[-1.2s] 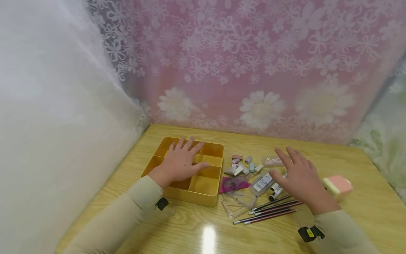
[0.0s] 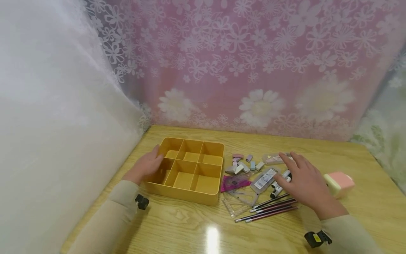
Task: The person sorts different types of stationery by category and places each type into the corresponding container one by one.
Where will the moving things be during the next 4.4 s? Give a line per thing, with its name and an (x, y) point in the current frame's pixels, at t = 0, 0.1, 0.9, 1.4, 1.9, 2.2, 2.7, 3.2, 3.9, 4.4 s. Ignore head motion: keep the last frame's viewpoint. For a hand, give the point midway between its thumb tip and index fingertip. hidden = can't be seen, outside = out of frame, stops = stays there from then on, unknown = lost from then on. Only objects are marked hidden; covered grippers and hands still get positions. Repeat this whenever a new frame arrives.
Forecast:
pink and cream pencil sharpener: (339, 183) (339, 183) (339, 183) (334, 182) (330, 182) (329, 182) (324, 168) (255, 141) (176, 135) (168, 149)
right hand: (280, 164) (282, 165) (289, 165) (317, 164) (325, 177) (325, 177) (323, 163) (255, 138) (177, 132) (168, 145)

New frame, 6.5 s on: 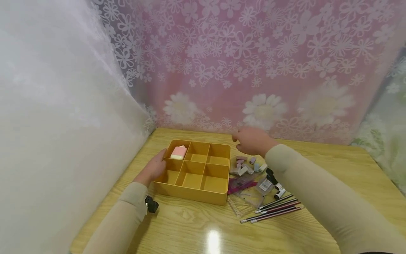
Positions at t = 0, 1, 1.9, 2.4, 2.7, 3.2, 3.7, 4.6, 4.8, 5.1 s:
clear case with pink compass: (281, 161) (281, 161) (280, 161) (279, 162) (279, 160) (273, 151) (262, 141) (219, 142) (211, 144) (195, 147)
right hand: (239, 146) (293, 156) (292, 160) (292, 163) (293, 162) (282, 149) (268, 132) (224, 128) (213, 130) (199, 133)

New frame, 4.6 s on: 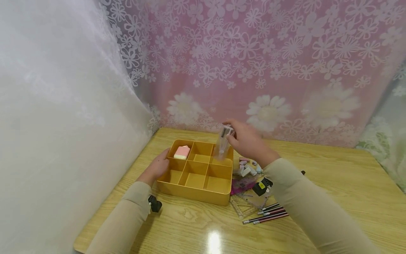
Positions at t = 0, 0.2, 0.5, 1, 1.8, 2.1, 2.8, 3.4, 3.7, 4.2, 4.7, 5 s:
clear case with pink compass: (223, 143) (215, 144) (199, 147) (185, 151) (178, 164) (177, 166) stops
right hand: (227, 129) (217, 131) (203, 133) (189, 137) (182, 152) (181, 154) (187, 156) (216, 149) (240, 148) (274, 161) (280, 172) (277, 172)

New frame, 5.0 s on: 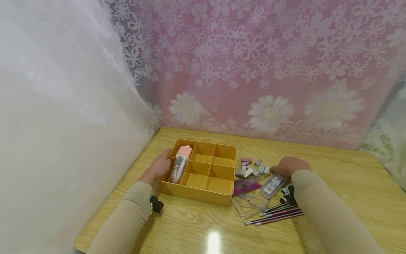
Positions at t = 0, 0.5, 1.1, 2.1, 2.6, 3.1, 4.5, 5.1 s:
clear compass case with white label: (273, 186) (273, 185) (280, 185) (262, 164) (227, 150) (196, 156) (176, 170) (179, 166)
right hand: (280, 174) (278, 173) (280, 167) (259, 144) (231, 132) (202, 139) (178, 159) (194, 157)

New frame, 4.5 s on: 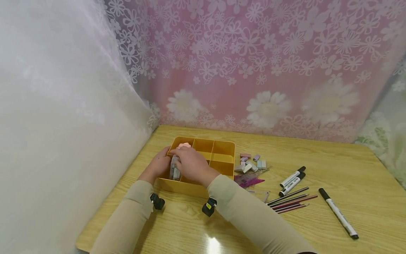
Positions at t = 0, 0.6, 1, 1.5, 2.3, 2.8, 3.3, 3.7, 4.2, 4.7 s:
white marker with black cap: (292, 177) (292, 177) (292, 177) (292, 177) (292, 177) (292, 177) (293, 176) (285, 169) (259, 152) (226, 141)
right hand: (177, 157) (193, 155) (218, 151) (264, 153) (304, 165) (304, 167) (304, 165) (293, 150) (265, 133) (234, 124)

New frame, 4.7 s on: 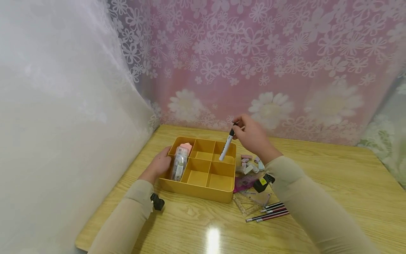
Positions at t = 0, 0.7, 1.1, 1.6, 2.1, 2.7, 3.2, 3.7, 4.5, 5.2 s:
white marker with black cap: (228, 143) (210, 146) (211, 149) stops
white marker with black cap and black end: (293, 184) (293, 184) (293, 184) (293, 184) (293, 184) (293, 184) (293, 184) (287, 190) (285, 188) (260, 168)
right hand: (236, 125) (215, 132) (215, 138) (217, 139) (231, 141) (270, 152) (297, 166) (304, 175) (295, 172) (269, 147)

